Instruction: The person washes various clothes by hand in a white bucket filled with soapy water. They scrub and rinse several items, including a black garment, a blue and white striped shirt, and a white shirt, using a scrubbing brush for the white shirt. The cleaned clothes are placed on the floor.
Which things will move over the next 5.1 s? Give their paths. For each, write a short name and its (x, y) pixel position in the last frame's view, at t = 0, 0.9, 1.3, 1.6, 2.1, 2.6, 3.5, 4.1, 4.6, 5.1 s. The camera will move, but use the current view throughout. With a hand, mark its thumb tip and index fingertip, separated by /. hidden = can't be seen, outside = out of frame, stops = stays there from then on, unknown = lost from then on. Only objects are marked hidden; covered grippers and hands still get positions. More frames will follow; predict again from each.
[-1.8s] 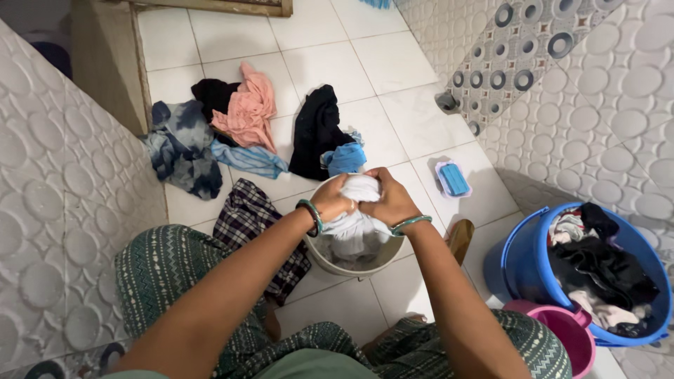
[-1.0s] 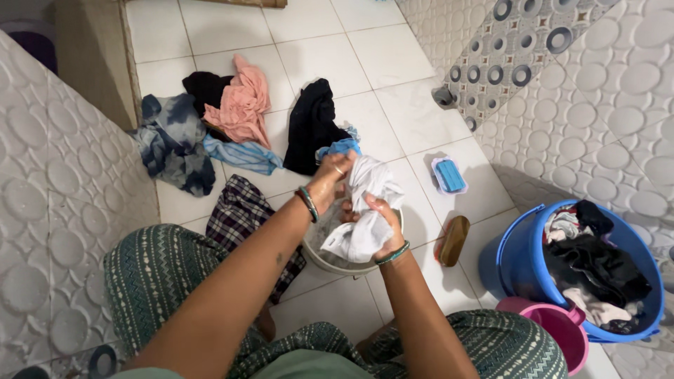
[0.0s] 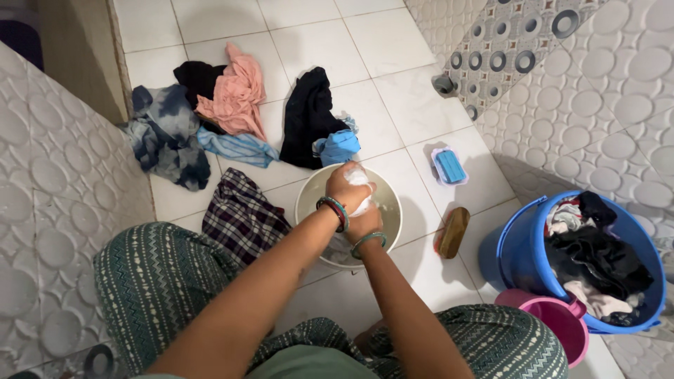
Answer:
off-white garment: (358, 197) (355, 192) (352, 188) (365, 142) (321, 131) stops
white shirt: hidden hidden hidden (344, 227) (344, 227) (344, 227) (346, 220) (356, 192) (379, 196) (365, 196)
left hand: (373, 186)/(364, 175) (366, 182)/(356, 175) (363, 177)/(349, 170) (355, 122)/(333, 118) (333, 184)/(335, 177) (334, 197)/(331, 187) (330, 202)/(331, 198) (350, 229)/(334, 164) (347, 199)/(351, 181) (352, 182)/(351, 175)
right hand: (335, 210)/(350, 203) (336, 210)/(362, 191) (333, 207)/(363, 189) (357, 141)/(364, 141) (357, 193)/(360, 193) (359, 217)/(362, 210) (338, 259)/(342, 249) (370, 175)/(363, 167) (430, 194)/(414, 179) (377, 192)/(394, 176)

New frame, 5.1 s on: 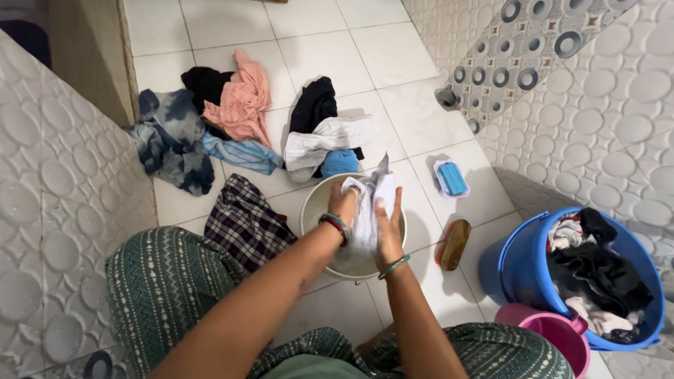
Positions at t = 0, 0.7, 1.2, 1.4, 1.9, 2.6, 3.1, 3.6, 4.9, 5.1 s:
white shirt: (369, 205) (363, 211) (362, 219) (357, 218) (353, 207) (368, 215) (370, 210) (360, 209) (371, 145) (385, 160)
left hand: (356, 191)/(354, 184) (345, 170)/(364, 170) (377, 209)/(372, 199) (368, 199)/(362, 190) (353, 195)/(350, 188) (375, 194)/(387, 173) (376, 186)/(371, 187) (358, 183)/(354, 187) (341, 137)/(344, 132) (313, 153)/(318, 144)
right hand: (381, 202)/(397, 187) (369, 217)/(346, 206) (345, 235)/(343, 231) (341, 234)/(341, 231) (329, 235)/(361, 207) (379, 207)/(345, 206) (338, 221)/(345, 205) (339, 220)/(353, 208) (349, 166)/(387, 158) (328, 176)/(341, 163)

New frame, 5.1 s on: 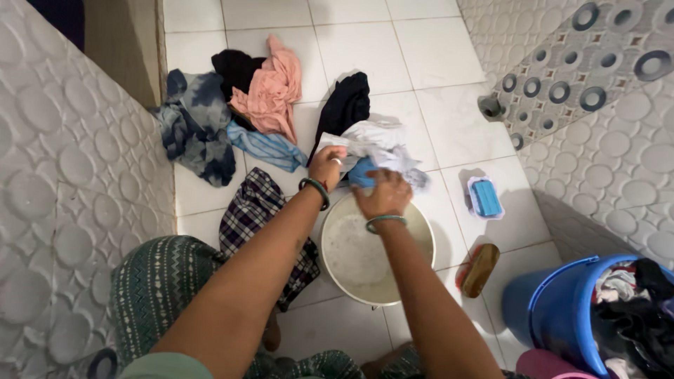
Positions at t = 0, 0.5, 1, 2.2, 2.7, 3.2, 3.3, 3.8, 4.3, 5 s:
dark plaid garment: (258, 219) (268, 223) (304, 207) (361, 257) (359, 244) (355, 235) (353, 234) (346, 248) (351, 265) (361, 243)
left hand: (338, 158)/(345, 148) (294, 227)/(286, 222) (294, 165)/(292, 169) (352, 218)/(364, 198) (355, 241)/(371, 238) (353, 256)/(356, 230) (355, 252)/(354, 232) (350, 259)/(348, 244) (350, 245)/(352, 236) (376, 199)/(380, 191)
right hand: (354, 189)/(369, 176) (319, 208)/(325, 195) (308, 216)/(331, 164) (369, 264)/(402, 221) (346, 277)/(350, 258) (340, 263)/(353, 235) (339, 262)/(352, 237) (340, 259)/(348, 246) (352, 240)/(355, 233) (380, 196)/(381, 194)

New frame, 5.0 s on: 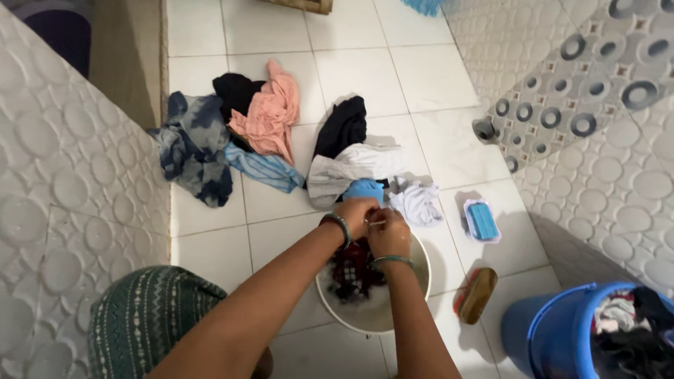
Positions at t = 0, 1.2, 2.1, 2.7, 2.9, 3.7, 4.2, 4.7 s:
white shirt: (416, 202) (416, 202) (416, 202) (416, 202) (416, 202) (416, 202) (416, 202) (402, 193)
dark plaid garment: (356, 265) (243, 180) stops
blue and white striped garment: (263, 168) (271, 180) (395, 214) (224, 186) stops
white bucket: (373, 276) (373, 276) (373, 276) (372, 271) (366, 265) (222, 182) (206, 179) (206, 179)
left hand: (371, 222)/(374, 213) (297, 199)/(286, 185) (391, 189)/(395, 197) (332, 246)/(349, 232) (329, 236)/(341, 225) (211, 128)/(208, 125) (359, 179)/(368, 166) (364, 195)/(363, 195)
right hand: (374, 219)/(376, 217) (297, 193)/(300, 183) (415, 205)/(411, 201) (414, 290)/(440, 263) (407, 286)/(430, 261) (260, 200)/(289, 171) (354, 209)/(353, 205) (411, 205)/(421, 189)

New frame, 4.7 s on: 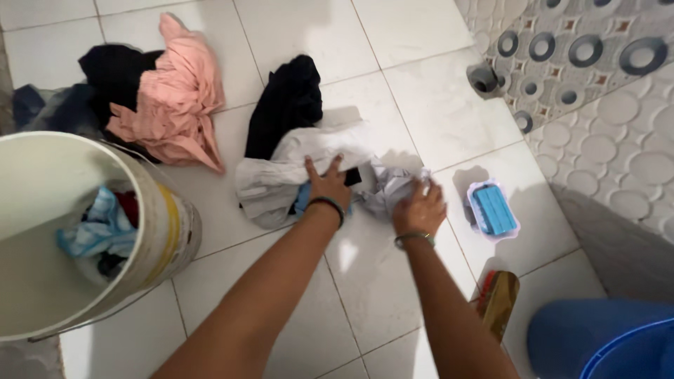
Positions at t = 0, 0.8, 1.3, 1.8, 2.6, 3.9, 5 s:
white shirt: (392, 189) (420, 188) (401, 191) (419, 216) (423, 269) (427, 249) (415, 236)
soap dish with blue soap: (493, 210) (510, 202) (525, 215) stops
left hand: (338, 200)/(338, 199) (401, 190)/(394, 159) (375, 212)/(394, 181) (398, 184)/(390, 170) (456, 183)/(473, 198) (467, 171)/(462, 160) (353, 100)/(351, 96)
right hand: (406, 203)/(418, 179) (486, 214)/(532, 212) (404, 196)/(422, 174) (436, 224)/(446, 214) (461, 235)/(460, 182) (467, 231)/(485, 225) (512, 244)/(512, 229)

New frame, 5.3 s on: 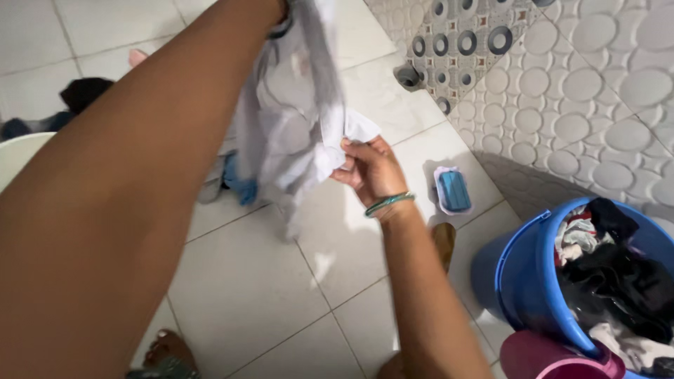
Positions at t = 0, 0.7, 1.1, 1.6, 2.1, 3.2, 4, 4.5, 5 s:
white shirt: (295, 126) (330, 172) (336, 169) (336, 167) (335, 169) (330, 168) (327, 169) (321, 171) (321, 175)
scrubbing brush: (443, 244) (443, 244) (443, 244) (428, 206) (463, 159) (364, 201) (354, 199) (351, 200) (354, 186)
left hand: (323, 20)/outside (333, 233)/(334, 199) (340, 201)/(328, 186) (361, 233)/(348, 184) (359, 236)/(344, 190) (349, 235)/(336, 190) (347, 237)/(333, 189) stops
right hand: (349, 148)/(343, 133) (355, 243)/(367, 217) (376, 232)/(391, 218) (417, 223)/(441, 206) (441, 179)/(481, 160) (365, 214)/(372, 198) (363, 211)/(363, 195) (355, 218)/(357, 195) (354, 211)/(353, 189)

